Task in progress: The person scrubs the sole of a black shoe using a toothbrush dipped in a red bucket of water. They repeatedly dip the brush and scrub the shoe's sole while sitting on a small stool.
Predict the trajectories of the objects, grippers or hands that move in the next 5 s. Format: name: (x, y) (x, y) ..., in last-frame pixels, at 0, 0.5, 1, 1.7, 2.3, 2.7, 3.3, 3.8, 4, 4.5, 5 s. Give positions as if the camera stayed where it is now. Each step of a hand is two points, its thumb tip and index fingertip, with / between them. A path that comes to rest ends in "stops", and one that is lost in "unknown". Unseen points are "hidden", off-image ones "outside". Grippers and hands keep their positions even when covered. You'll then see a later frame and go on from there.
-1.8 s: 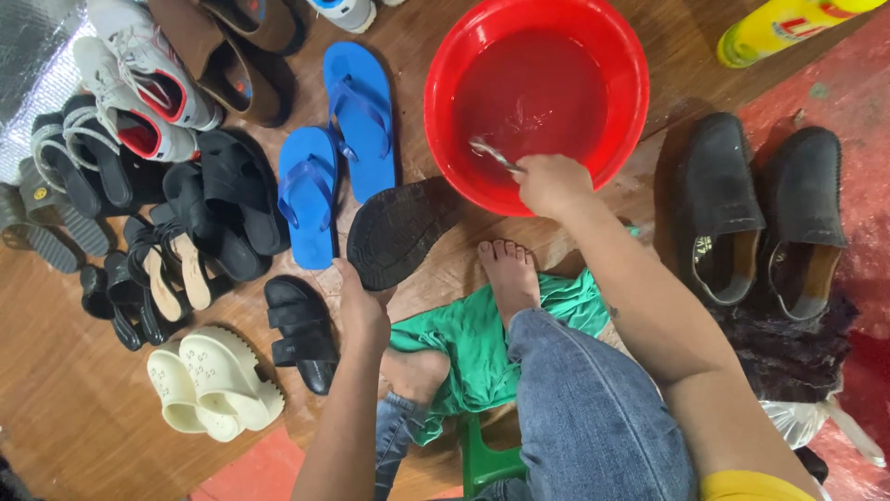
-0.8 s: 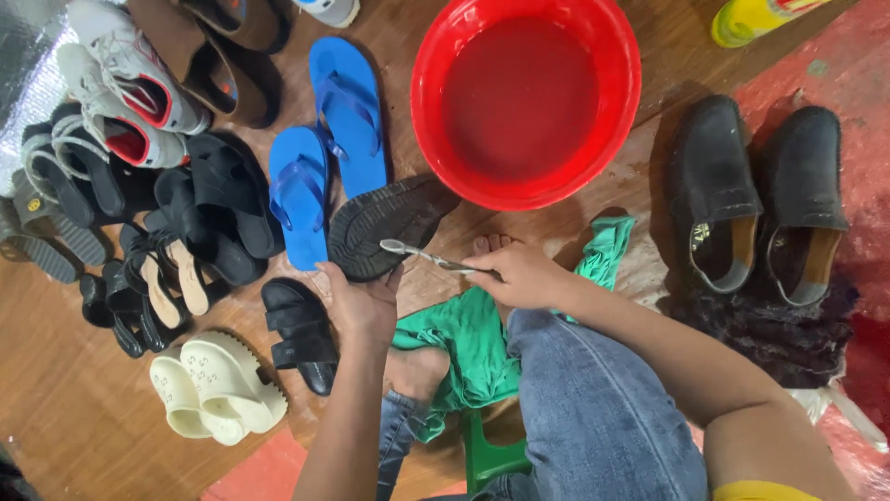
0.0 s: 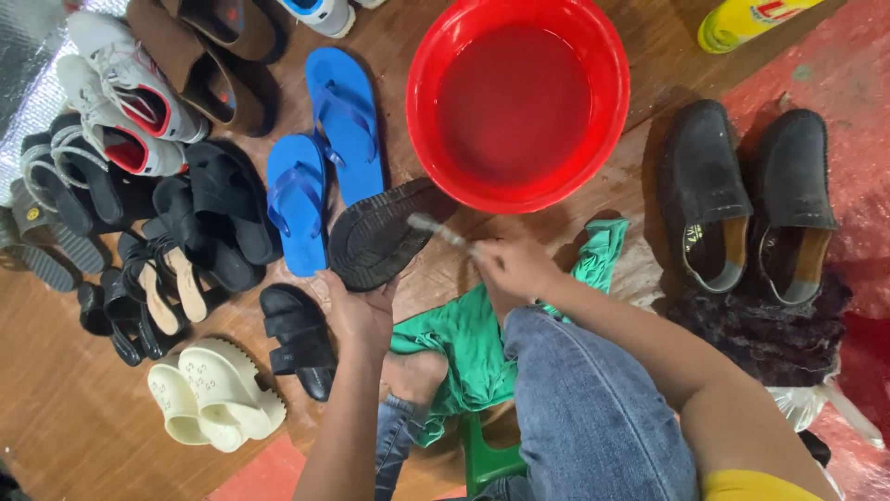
black sandal: (387, 234) (392, 237) (394, 235) (380, 240) (379, 246) (386, 247) (337, 249) (392, 221) (398, 215) (399, 215) (404, 220)
toothbrush: (453, 239) (464, 227) (439, 253) (461, 240) (452, 253) (458, 235) (546, 134) (547, 137) (492, 151) (479, 168) (473, 168)
left hand: (318, 275)/(346, 251) (322, 275)/(352, 257) (329, 275)/(354, 258) (308, 284)/(339, 262) (308, 295)/(341, 280) (314, 284)/(343, 271) (261, 308)/(283, 279) (293, 270)/(336, 239) (304, 265)/(343, 241) (308, 264)/(346, 246) (321, 272)/(352, 255)
right hand: (478, 256)/(471, 244) (486, 251)/(481, 245) (469, 266)/(459, 250) (486, 262)/(482, 250) (477, 270)/(481, 261) (476, 254)/(473, 243) (560, 154)/(560, 150) (561, 156)/(560, 155) (519, 191)/(522, 178) (495, 214)/(479, 188) (493, 211)/(472, 186)

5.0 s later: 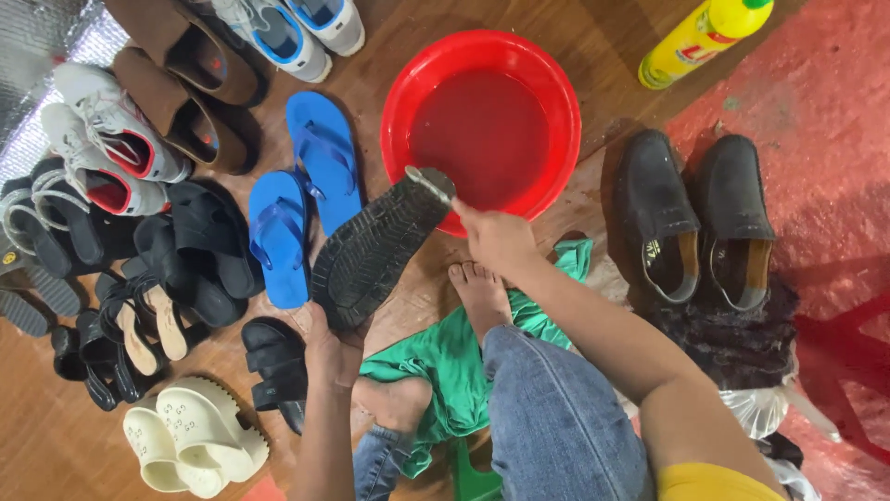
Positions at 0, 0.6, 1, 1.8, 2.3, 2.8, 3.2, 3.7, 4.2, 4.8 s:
toothbrush: (442, 195) (425, 221) (429, 218) (401, 235) (401, 239) (463, 159) (473, 200) (454, 187) (442, 208) (443, 200)
left hand: (300, 300)/(330, 282) (314, 305)/(342, 292) (316, 306)/(345, 294) (327, 300)/(351, 288) (322, 296)/(349, 284) (324, 293)/(349, 283) (319, 294)/(347, 282) (321, 295)/(347, 285) stops
right hand: (463, 233)/(443, 212) (458, 255)/(439, 218) (459, 243)/(440, 221) (440, 252)/(416, 230) (446, 253)/(421, 234) (490, 194)/(479, 180) (496, 227)/(485, 210) (483, 215)/(470, 200) (463, 233)/(456, 221) (459, 230)/(454, 216)

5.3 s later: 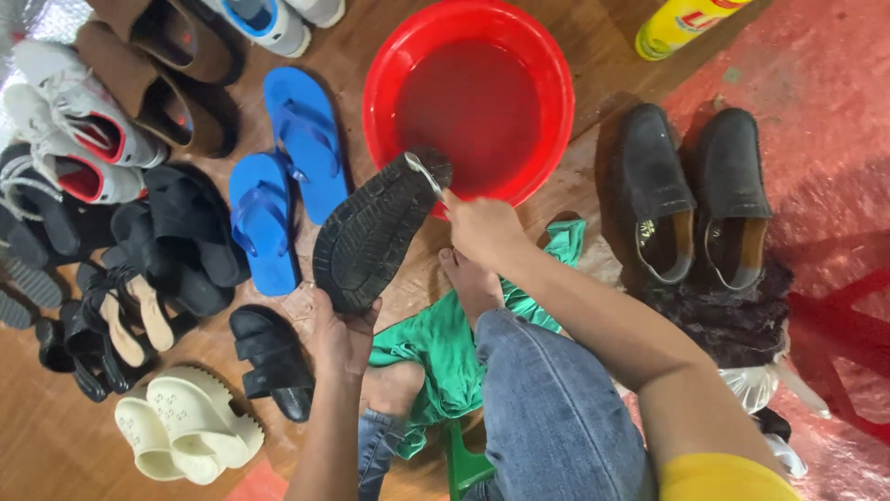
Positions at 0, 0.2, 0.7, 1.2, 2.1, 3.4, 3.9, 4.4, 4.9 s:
toothbrush: (434, 184) (435, 184) (438, 199) (473, 149) (431, 184) (458, 197) (451, 189) (429, 211) (404, 197)
right hand: (452, 214)/(446, 197) (451, 216)/(447, 199) (458, 235)/(452, 214) (482, 170)/(487, 167) (449, 218)/(445, 198) (473, 233)/(469, 215) (464, 227)/(462, 210) (466, 236)/(444, 217) (442, 174)/(430, 173)

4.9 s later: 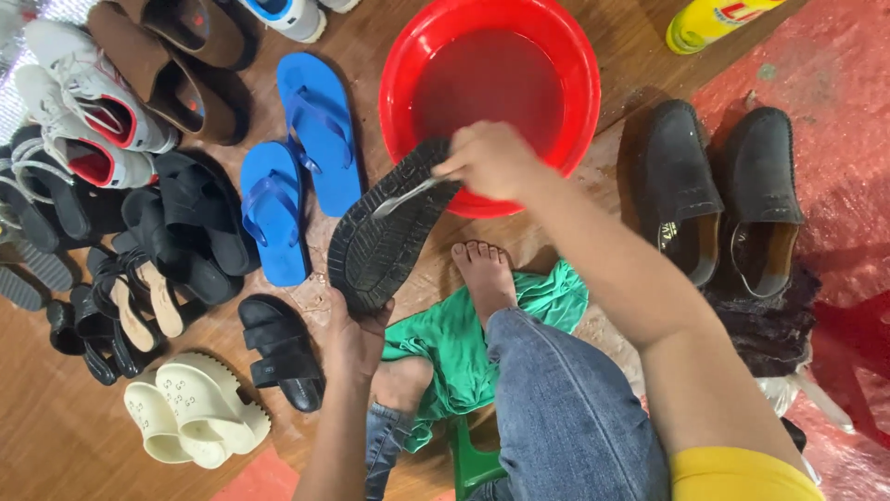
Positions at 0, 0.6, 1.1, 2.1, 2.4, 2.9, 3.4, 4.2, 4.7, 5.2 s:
toothbrush: (417, 189) (435, 168) (387, 198) (505, 135) (440, 194) (440, 203) (432, 188) (451, 149) (443, 195) (440, 184)
left hand: (323, 286)/(355, 276) (324, 283)/(351, 275) (316, 281)/(343, 271) (322, 274)/(338, 261) (326, 256)/(341, 247) (324, 262)/(337, 247) (322, 263)/(335, 248) (321, 257)/(333, 242) (326, 245)/(341, 234) (327, 245)/(340, 246)
right hand: (457, 167)/(445, 165) (464, 154)/(453, 157) (427, 172)/(415, 177) (522, 169)/(513, 150) (466, 233)/(455, 203) (473, 242)/(456, 209) (462, 233)/(448, 202) (470, 208)/(456, 177) (466, 233)/(454, 208) (461, 220)/(448, 197)

